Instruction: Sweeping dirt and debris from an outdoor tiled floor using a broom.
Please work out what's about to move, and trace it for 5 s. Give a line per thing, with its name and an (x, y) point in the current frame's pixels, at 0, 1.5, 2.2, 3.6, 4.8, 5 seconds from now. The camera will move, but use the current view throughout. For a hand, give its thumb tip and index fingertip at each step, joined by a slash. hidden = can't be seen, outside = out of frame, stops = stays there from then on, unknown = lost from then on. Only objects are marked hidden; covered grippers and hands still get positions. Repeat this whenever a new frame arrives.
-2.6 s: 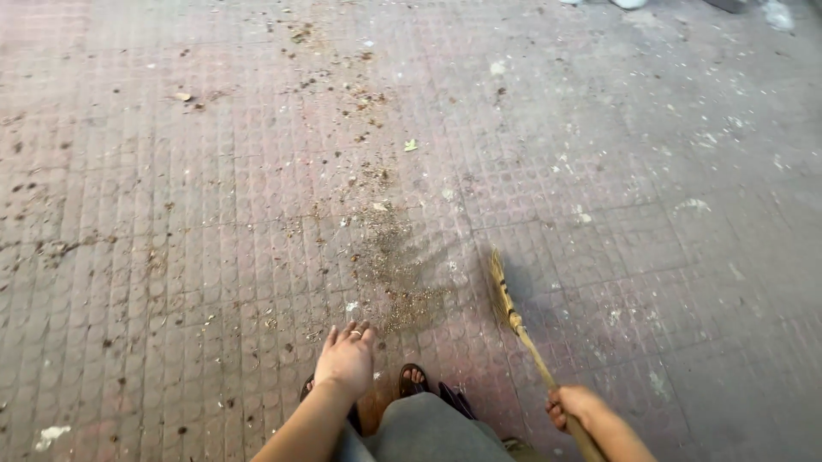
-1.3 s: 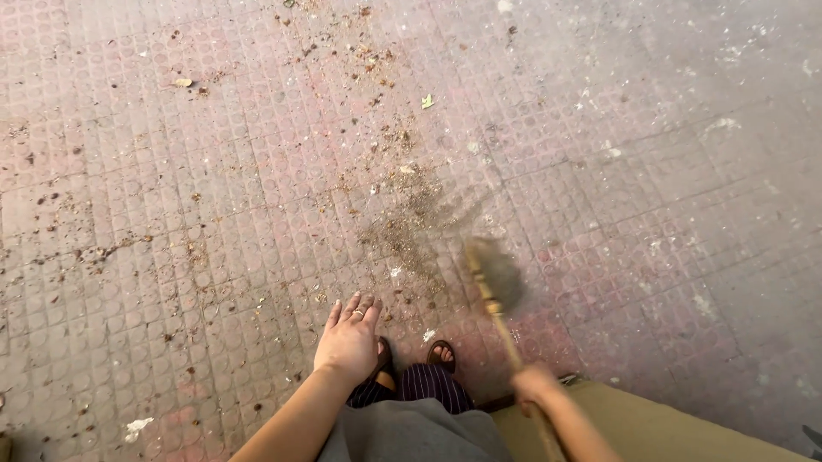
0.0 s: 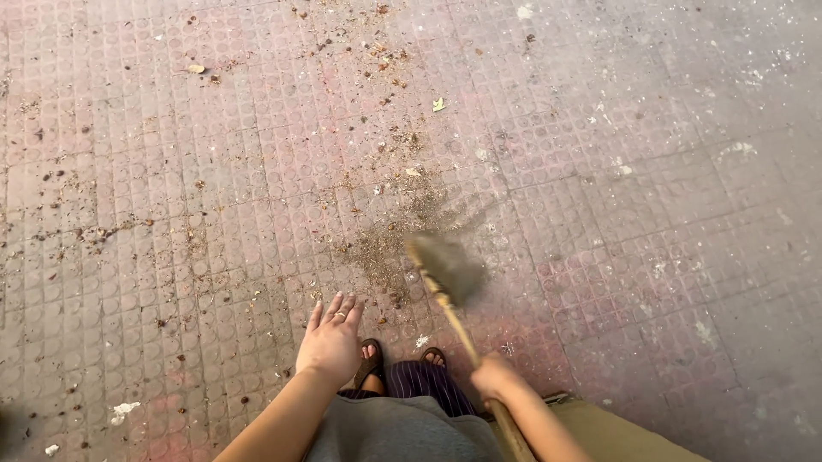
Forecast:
wooden-handled straw broom: (456, 321) (447, 275) (529, 249) (540, 218) (437, 145) (476, 132)
left hand: (360, 340)/(359, 297) (380, 300)/(376, 267) (403, 272)/(400, 238) (435, 244)/(423, 212) (346, 142)/(343, 118) (340, 132)/(336, 109)
right hand: (481, 377)/(484, 375) (476, 324)/(478, 319) (547, 297)/(544, 296) (563, 257)/(567, 259) (479, 183)/(476, 182) (504, 170)/(502, 167)

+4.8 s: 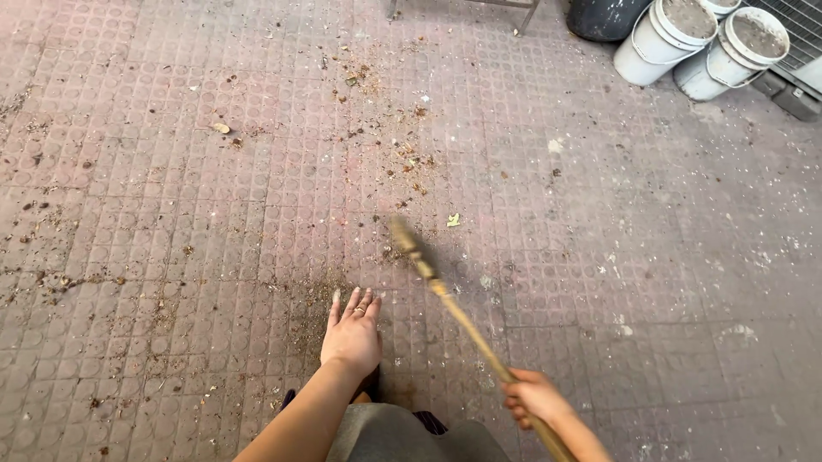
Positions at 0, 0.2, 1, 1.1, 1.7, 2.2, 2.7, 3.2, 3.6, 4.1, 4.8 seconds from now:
wooden-handled straw broom: (465, 323) (506, 309) (405, 301) (415, 294) (542, 276) (480, 243) (519, 232) (584, 224) (523, 213) (492, 174) (569, 169)
left hand: (373, 330)/(375, 295) (369, 318)/(370, 283) (361, 289)/(364, 258) (368, 282)/(373, 251) (414, 259)/(411, 229) (443, 243)/(435, 216) (474, 229)/(466, 201) (480, 217)/(467, 193) (476, 195)/(457, 177) (461, 164)/(449, 140) (432, 118)/(424, 101)
right hand: (504, 388)/(499, 379) (531, 366)/(528, 360) (441, 334)/(427, 333) (449, 331)/(438, 324) (552, 306)/(555, 312) (508, 273)/(505, 277) (555, 266)/(542, 262) (596, 252)/(597, 256) (544, 239)/(540, 244) (528, 202)/(515, 201) (579, 190)/(579, 193)

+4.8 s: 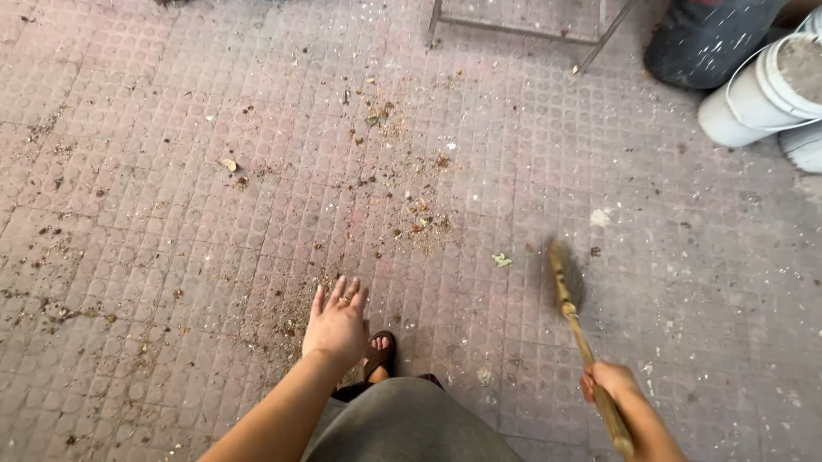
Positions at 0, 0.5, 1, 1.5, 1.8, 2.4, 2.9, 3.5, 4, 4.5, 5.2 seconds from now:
wooden-handled straw broom: (578, 334) (479, 310) (526, 296) (440, 260) (460, 239) (499, 226) (480, 197) (550, 147) outside outside outside
left hand: (362, 319)/(362, 284) (356, 298)/(360, 264) (355, 279)/(358, 247) (386, 254)/(384, 227) (414, 236)/(410, 210) (421, 228)/(411, 203) (439, 210)/(431, 186) (543, 139)/(567, 86) outside outside outside
right hand: (586, 369)/(585, 375) (511, 353)/(501, 343) (537, 328)/(536, 328) (470, 296)/(464, 301) (498, 275)/(487, 267) (516, 258)/(510, 257) (515, 236)/(502, 226) (564, 133)/(568, 140) outside outside outside

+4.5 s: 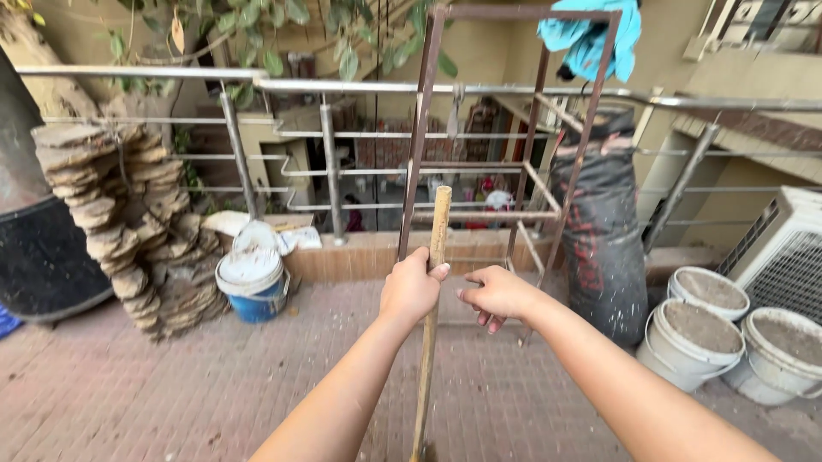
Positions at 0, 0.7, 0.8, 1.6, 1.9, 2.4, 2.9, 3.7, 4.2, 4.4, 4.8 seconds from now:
wooden-handled straw broom: (430, 327) (432, 277) (433, 274) (428, 291) (430, 302) (435, 338) (444, 346) (445, 344) (443, 378) (453, 388) (481, 425)
left hand: (446, 267)/(431, 269) (445, 176)/(425, 178) (446, 170)/(425, 172) (448, 192)/(425, 189) (443, 206)/(421, 204) (443, 249)/(425, 252) (457, 257)/(438, 256) (463, 266)/(444, 262) (472, 333)/(451, 312) (462, 361)/(453, 332) (458, 380)/(447, 363)
right hand: (460, 295)/(467, 276) (429, 228)/(435, 240) (434, 216)/(437, 231) (417, 228)/(419, 243) (422, 242)/(419, 254) (436, 278)/(423, 294) (452, 271)/(436, 295) (454, 270)/(440, 281) (462, 303)/(444, 306) (467, 365)/(463, 369) (491, 412)/(492, 421)

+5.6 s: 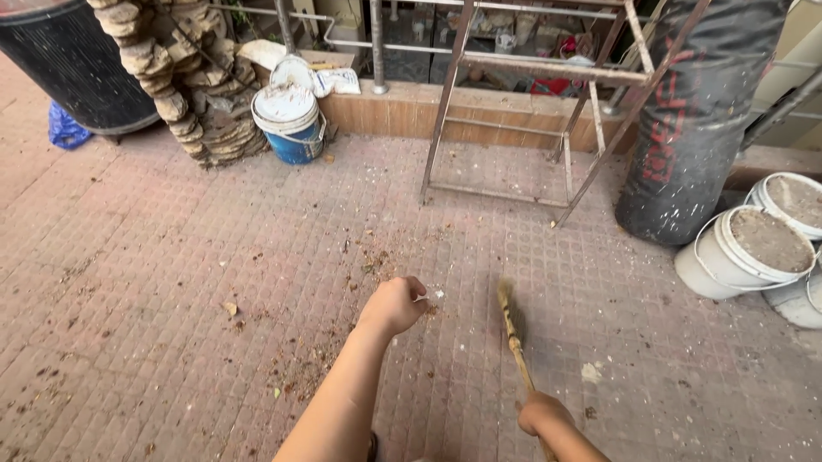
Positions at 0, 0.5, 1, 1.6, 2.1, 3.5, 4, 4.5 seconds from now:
wooden-handled straw broom: (520, 359) (511, 379) (496, 355) (453, 344) (370, 322) (400, 276) (398, 267) (356, 231)
left hand: (425, 306)/(420, 293) (392, 328)/(387, 319) (382, 296)/(378, 278) (346, 276)/(345, 260) (321, 257)/(323, 242) (302, 232)/(302, 203) (292, 217)/(292, 188) (311, 192)/(309, 168)
right hand: (533, 422)/(534, 416) (520, 394)/(519, 400) (518, 380)/(520, 378) (464, 382)/(466, 384) (392, 353)/(389, 348) (412, 304)/(408, 301) (404, 291)/(406, 293) (376, 251)/(373, 245)

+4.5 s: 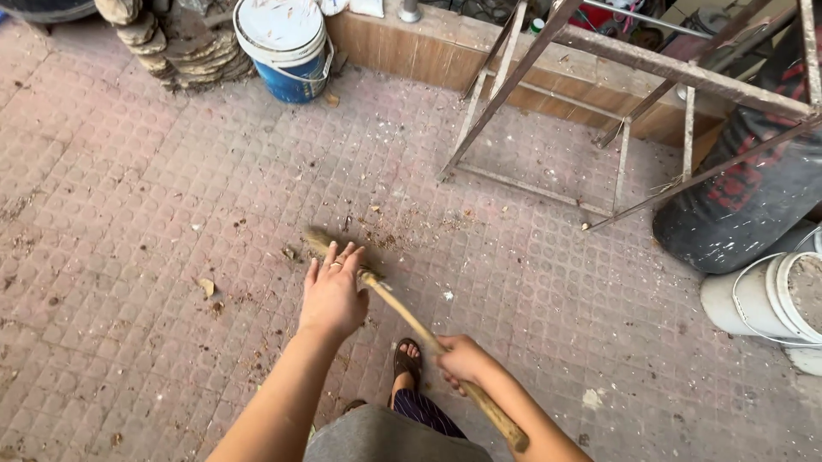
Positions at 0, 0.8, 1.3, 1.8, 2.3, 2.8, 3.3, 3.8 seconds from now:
wooden-handled straw broom: (408, 317) (463, 281) (459, 268) (562, 275) (568, 279) (503, 236) (558, 216) (458, 187)
left hand: (362, 296)/(359, 249) (387, 264)/(385, 220) (430, 234)/(427, 193) (480, 224)/(483, 185) (469, 203)/(474, 164) (470, 171)/(476, 136) (446, 144)/(450, 111) (405, 123)/(407, 90)
right hand: (438, 363)/(430, 338) (469, 318)/(474, 313) (482, 302)/(473, 292) (568, 309)/(564, 312) (566, 307)/(567, 312) (523, 267)/(520, 268) (563, 243)/(564, 246) (469, 214)/(468, 219)

